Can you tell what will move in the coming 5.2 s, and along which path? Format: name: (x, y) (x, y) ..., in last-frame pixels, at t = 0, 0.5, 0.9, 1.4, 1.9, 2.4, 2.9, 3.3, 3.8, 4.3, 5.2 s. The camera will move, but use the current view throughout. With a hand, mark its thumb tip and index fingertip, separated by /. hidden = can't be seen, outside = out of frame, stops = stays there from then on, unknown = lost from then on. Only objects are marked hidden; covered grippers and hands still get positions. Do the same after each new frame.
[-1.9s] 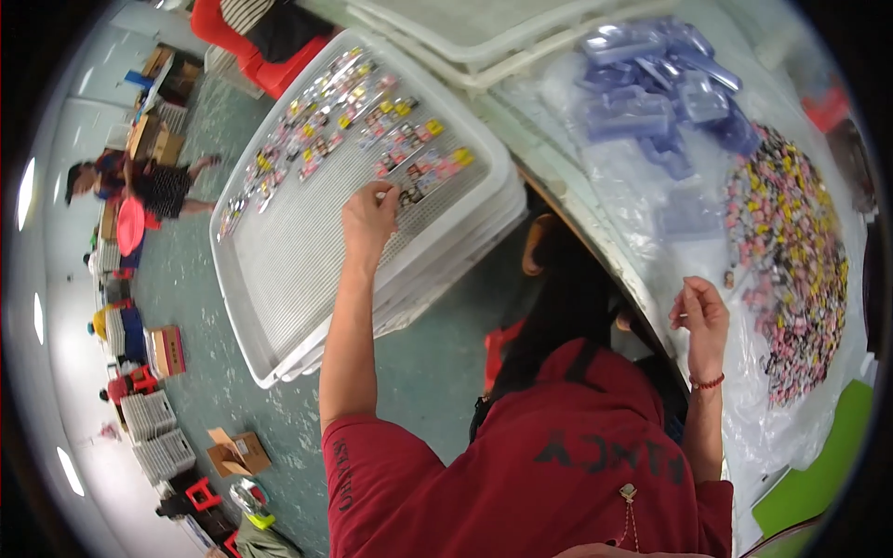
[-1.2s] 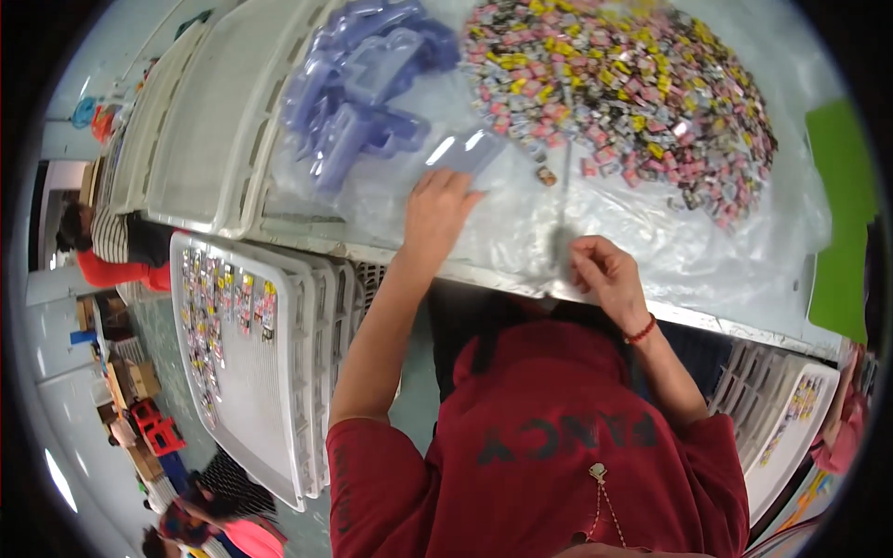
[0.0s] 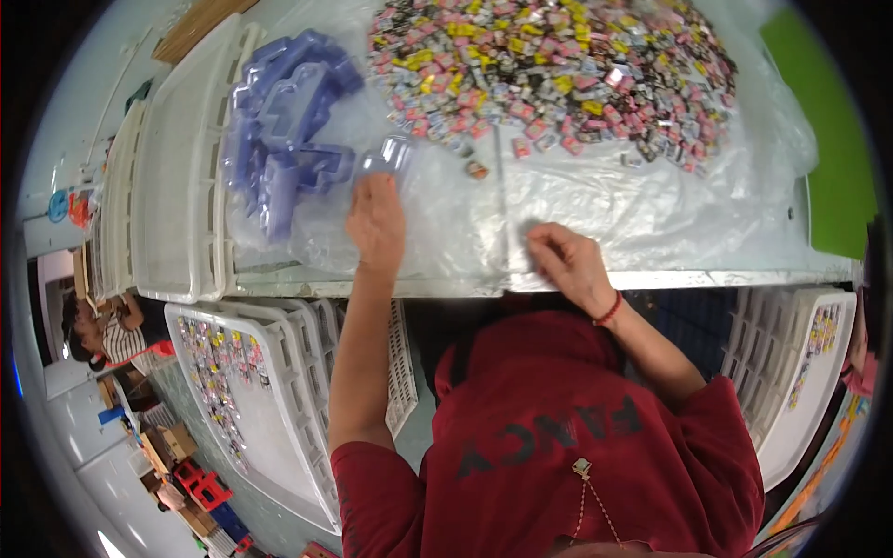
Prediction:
small brown printed eraser: (476, 170) (476, 170) (479, 166) (495, 183) (503, 201) (511, 219) (509, 218) (517, 220) (525, 224) stops
small blue-white eraser: (546, 142) (546, 142) (560, 150) (580, 161) (565, 215) (542, 215) (528, 219) (546, 224) stops
small pink eraser: (522, 148) (522, 148) (522, 148) (522, 148) (522, 148) (522, 148) (522, 148) (522, 148) (569, 163) (593, 195) (557, 232)
left hand: (388, 182)/(385, 179) (557, 240)/(567, 222) (480, 185)/(470, 165) (502, 193)/(494, 178) (528, 230)/(525, 219) (511, 229)/(505, 218) (503, 232)/(500, 222) (496, 222)/(495, 211) (507, 148)/(509, 134) (527, 159)/(544, 140) (550, 236)/(549, 217)
right hand: (534, 245)/(530, 238) (615, 192)/(609, 185) (562, 153)/(562, 139) (579, 177)/(581, 154) (565, 227)/(563, 210) (544, 227)/(541, 208) (535, 243)/(531, 227) (534, 199)/(529, 179) (564, 174)/(560, 156) (619, 185)/(571, 162) (599, 218)/(597, 195)

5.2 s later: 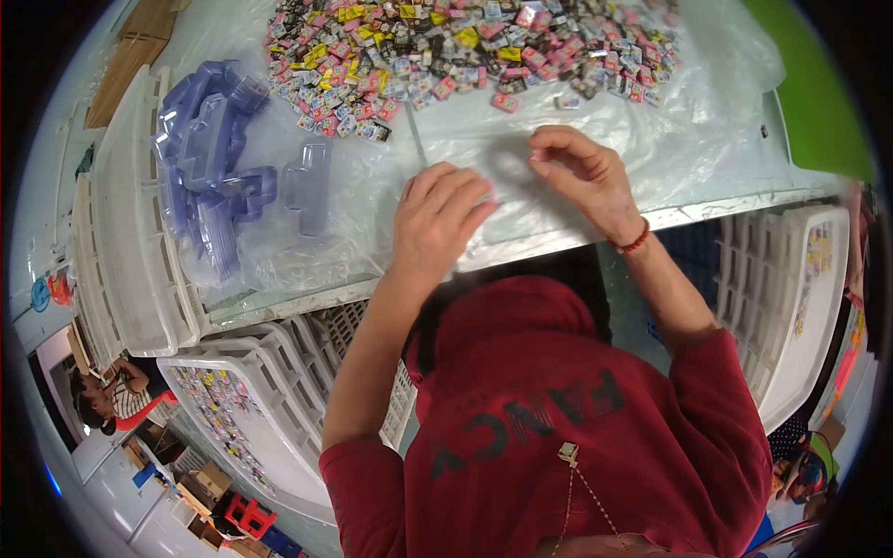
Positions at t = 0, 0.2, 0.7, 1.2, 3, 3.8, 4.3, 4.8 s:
small pink eraser: (491, 199) (479, 198) (479, 196) hidden (474, 207) stops
small pink eraser: (539, 155) (497, 183) (502, 179) (492, 190) (486, 201) stops
left hand: (485, 205)/(478, 186) (478, 207)/(472, 191) (480, 226)/(470, 185) (492, 237)/(475, 183) (459, 47)/(453, 27) (463, 154)/(453, 130) (457, 150)/(461, 125) (459, 220)/(437, 177)
right hand: (535, 174)/(526, 149) (504, 197)/(498, 176) (508, 201)/(507, 189) (509, 198)/(507, 182) (581, 113)/(576, 96) (523, 146)/(514, 123) (482, 113)/(465, 97) (521, 178)/(503, 150)

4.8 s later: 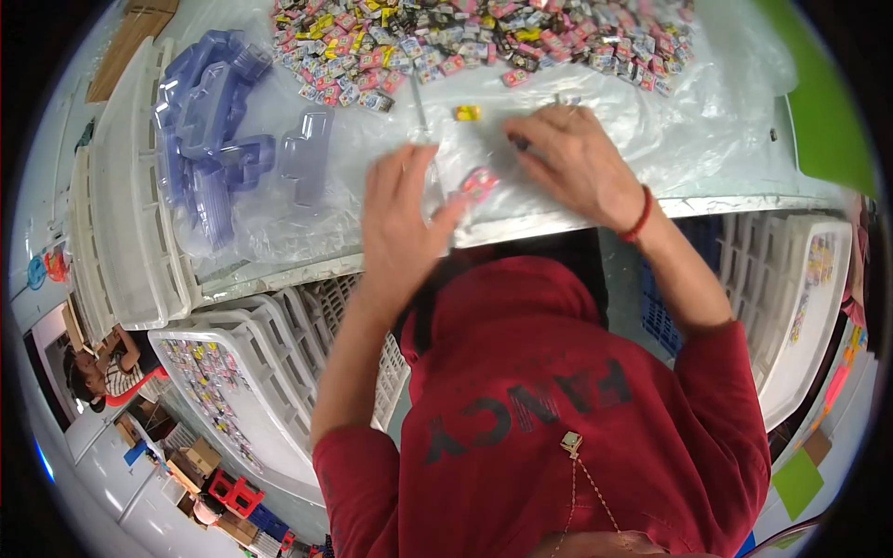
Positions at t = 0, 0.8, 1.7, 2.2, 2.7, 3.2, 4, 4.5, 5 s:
small brown printed eraser: hidden hidden (436, 179) (441, 187) hidden hidden hidden hidden (422, 199)
small blue-white eraser: (461, 193) (468, 185) (465, 174) stops
small pink eraser: (484, 179) (484, 179) (504, 174) (483, 175) stops
small black printed eraser: hidden (558, 111) (558, 111) (558, 111) (558, 111) (558, 111) (568, 122) (574, 134) (578, 145)
small grey-white eraser: (568, 99) (568, 99) (568, 99) (568, 99) (568, 99) (568, 99) hidden hidden (425, 146)
small grey-blue printed eraser: (519, 141) (524, 155) (520, 174) (534, 170) (492, 177) hidden hidden hidden (485, 177)
left hand: (460, 194)/(440, 148) (462, 201)/(454, 185) (465, 211)/(432, 149) (473, 208)/(448, 155) (477, 204)/(461, 164) (485, 221)/(472, 165) (560, 100)/(578, 84) (574, 116)/(574, 104) (431, 155)/(418, 133)
right hand: (526, 155)/(510, 126) (521, 166)/(515, 142) (522, 185)/(517, 162) (532, 181)/(532, 159) (501, 186)/(500, 173) (499, 202)/(491, 184) (578, 146)/(568, 119) (600, 152)/(590, 126) (581, 158)/(578, 134)

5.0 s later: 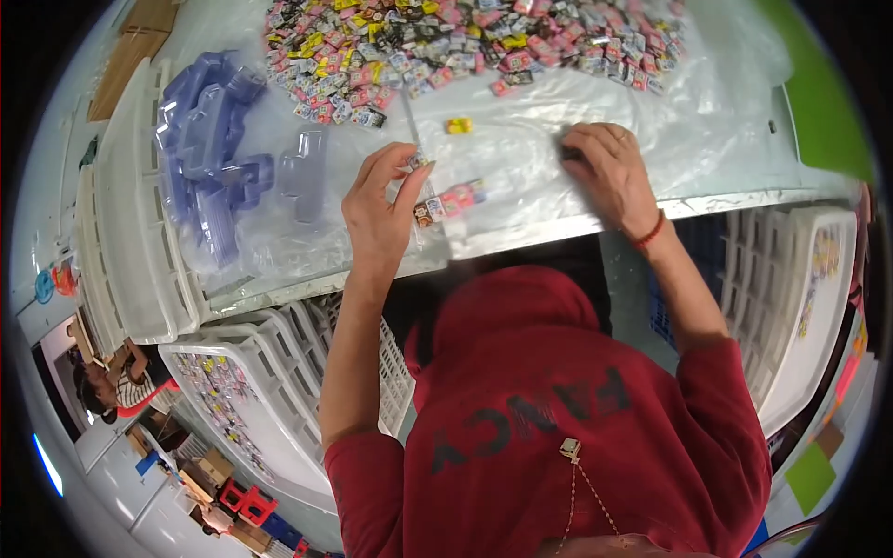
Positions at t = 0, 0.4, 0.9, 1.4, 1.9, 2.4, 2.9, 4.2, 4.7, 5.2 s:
small yellow eraser: (459, 126) (459, 126) (459, 126) (459, 126) (459, 126) (459, 126) (459, 126) (442, 180) stops
small black printed eraser: (569, 152) (537, 160) (524, 158) (498, 179) (510, 185) (495, 189) hidden (502, 183) stops
small grey-white eraser: (416, 163) hidden hidden hidden hidden hidden hidden (488, 188) stops
left hand: (424, 171)/(410, 150) (492, 202)/(488, 186) (520, 186)/(508, 176) (493, 198)/(489, 187) (488, 204)/(485, 187) (484, 206)/(484, 189) (495, 230)/(487, 187) (445, 190)/(433, 173) stops
right hand: (573, 164)/(568, 141) (546, 170)/(545, 147) (538, 162)/(529, 146) (507, 185)/(504, 165) (512, 198)/(511, 176) (505, 199)/(502, 182) (506, 243)/(498, 181) (514, 95)/(507, 78) (517, 102)/(495, 86) (527, 121)/(507, 106)

